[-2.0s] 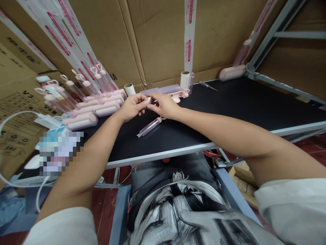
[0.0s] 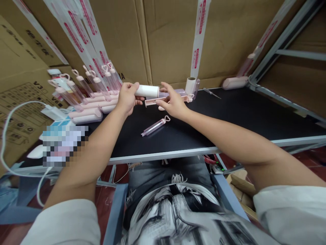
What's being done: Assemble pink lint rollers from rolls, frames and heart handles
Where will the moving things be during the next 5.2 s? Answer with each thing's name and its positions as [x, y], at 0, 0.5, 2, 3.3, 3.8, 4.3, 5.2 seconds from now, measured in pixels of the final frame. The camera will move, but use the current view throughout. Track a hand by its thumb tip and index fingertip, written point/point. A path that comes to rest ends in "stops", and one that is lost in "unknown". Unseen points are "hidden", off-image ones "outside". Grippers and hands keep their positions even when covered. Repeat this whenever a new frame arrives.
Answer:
white adhesive roll: [147, 91] [144, 87] [152, 107] [150, 105] [148, 96] [156, 100] [160, 103]
left hand: [140, 82]/[133, 87] [138, 77]/[131, 85] [161, 111]/[156, 106] [159, 110]/[155, 104] [157, 101]/[151, 98] [161, 105]/[155, 100] [162, 110]/[159, 102]
right hand: [156, 102]/[159, 84] [157, 106]/[154, 88] [162, 112]/[164, 113] [156, 113]/[156, 114] [151, 111]/[158, 113] [158, 110]/[160, 113] [169, 89]/[169, 95]

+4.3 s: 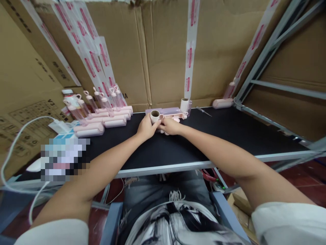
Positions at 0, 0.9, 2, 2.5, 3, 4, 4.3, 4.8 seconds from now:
white adhesive roll: [155, 117] [159, 120] [159, 120] [158, 119] [156, 117] [141, 111] [137, 112] [147, 118]
pink roller frame: [157, 117] [157, 117] [157, 117] [157, 117] [157, 117] [157, 117] [147, 125] [154, 126]
round pink end cap: [169, 121] [168, 119] [160, 117] [159, 117] [156, 115] [141, 107] [139, 107] [150, 112]
left hand: [159, 121]/[154, 117] [160, 126]/[158, 119] [160, 126]/[158, 119] [157, 126]/[157, 120] [158, 123]/[156, 117] [146, 116]/[141, 113] [143, 116]/[138, 114] [152, 123]/[150, 119]
right hand: [157, 126]/[159, 129] [166, 108]/[167, 113] [161, 126]/[154, 107] [155, 126]/[153, 105] [158, 116]/[165, 93] [164, 123]/[158, 116] [163, 123]/[154, 119] [160, 124]/[152, 122]

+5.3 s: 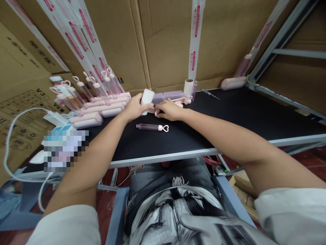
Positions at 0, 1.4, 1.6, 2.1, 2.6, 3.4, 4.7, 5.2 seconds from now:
white adhesive roll: [147, 99] [139, 92] [143, 93] [144, 93] [156, 101] [159, 104] [163, 108] [161, 109]
pink roller frame: [152, 110] [145, 88] [150, 90] [152, 93] [163, 107] [167, 109] [170, 108] [166, 104]
round pink end cap: [149, 91] [132, 84] [136, 81] [140, 82] [155, 91] hidden hidden hidden
left hand: [154, 106]/[148, 100] [131, 81]/[135, 87] [138, 83]/[136, 83] [154, 99]/[139, 81] [163, 110]/[154, 89] [169, 112]/[159, 93] [164, 119]/[163, 92] [165, 117]/[164, 97]
right hand: [158, 115]/[155, 113] [151, 106]/[147, 98] [153, 109]/[148, 90] [152, 111]/[150, 87] [159, 90]/[157, 93] [160, 91]/[157, 94] [168, 83]/[158, 91] [157, 108]/[154, 96]

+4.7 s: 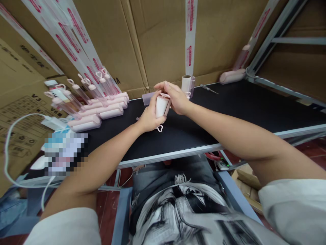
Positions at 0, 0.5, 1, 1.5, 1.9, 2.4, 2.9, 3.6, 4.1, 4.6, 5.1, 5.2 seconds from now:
white adhesive roll: [161, 107] [159, 108] [156, 107] [156, 107] [139, 95] [131, 92] [124, 90] [127, 94] [133, 96] [132, 96] [144, 87] [149, 76]
pink roller frame: [168, 106] [163, 102] [161, 102] [161, 101] [146, 95] [139, 93] [132, 90] [134, 96] [140, 99] [139, 99] [150, 92] [155, 82]
translucent handle with heart loop: [158, 127] [158, 127] [158, 127] [158, 127] [158, 127] [148, 122] [153, 105] [153, 98] [154, 101] [153, 102] [157, 99] [160, 91]
left hand: [163, 118]/[160, 90] [163, 116]/[161, 95] [162, 115]/[159, 100] [162, 114]/[159, 99] [150, 98]/[137, 86] unknown
right hand: [164, 80]/[155, 90] [154, 107]/[151, 95] [152, 106]/[149, 98] [152, 105]/[147, 95] [152, 97]/[152, 92] [154, 124]/[154, 122] [160, 107]/[155, 105] [158, 102]/[150, 97] [158, 103]/[151, 99] [158, 106]/[150, 102] [154, 102]/[152, 100] [155, 94]/[154, 90]

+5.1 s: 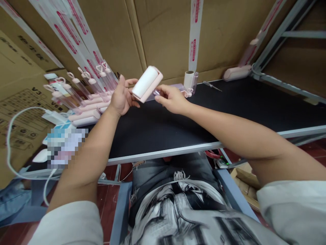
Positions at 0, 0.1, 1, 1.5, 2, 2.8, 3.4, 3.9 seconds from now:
white adhesive roll: [145, 82] [150, 70] [151, 74] [145, 78] [149, 71] [148, 76] [155, 78] [155, 85]
pink roller frame: [151, 87] [156, 77] [155, 74] [151, 79] [155, 73] [155, 76] [161, 75] [161, 81]
translucent handle with heart loop: [158, 94] [162, 86] [162, 82] [160, 85] [165, 81] [168, 80] [174, 69] [180, 69]
translucent purple roller cover: [151, 97] [151, 97] [152, 95] [150, 105] [150, 106] [138, 113] [139, 113] [143, 97]
left hand: [129, 76]/[139, 85] [133, 80]/[138, 86] [149, 103]/[149, 97] [149, 109]/[147, 93] [148, 99]/[150, 91] [135, 120]/[147, 104] [135, 119]/[147, 106] [146, 91]/[147, 89]
right hand: [155, 98]/[153, 95] [156, 89]/[156, 85] [161, 89]/[160, 83] [160, 85]/[160, 79] [166, 81]/[168, 76] [172, 70]/[176, 71] [178, 58]/[185, 59] [195, 46]/[191, 58]

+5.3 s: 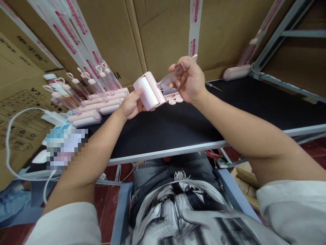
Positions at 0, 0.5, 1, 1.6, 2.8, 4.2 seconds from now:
pink roller frame: [155, 88] [154, 91] [156, 88] [234, 49] [246, 73] [251, 72]
translucent handle with heart loop: [174, 73] [170, 77] [176, 67] [269, 18] [253, 50] [264, 49]
translucent purple roller cover: [144, 94] [145, 95] [147, 90] [233, 57] hidden hidden
left hand: [143, 85]/[152, 87] [141, 82]/[153, 88] [135, 78]/[158, 95] [153, 91]/[159, 101] [162, 106]/[161, 106] [162, 110]/[161, 108]
right hand: [184, 51]/[178, 66] [167, 71]/[166, 75] [165, 78]/[163, 74] [254, 36]/[267, 16] [217, 78]/[223, 67] [227, 76]/[231, 72]

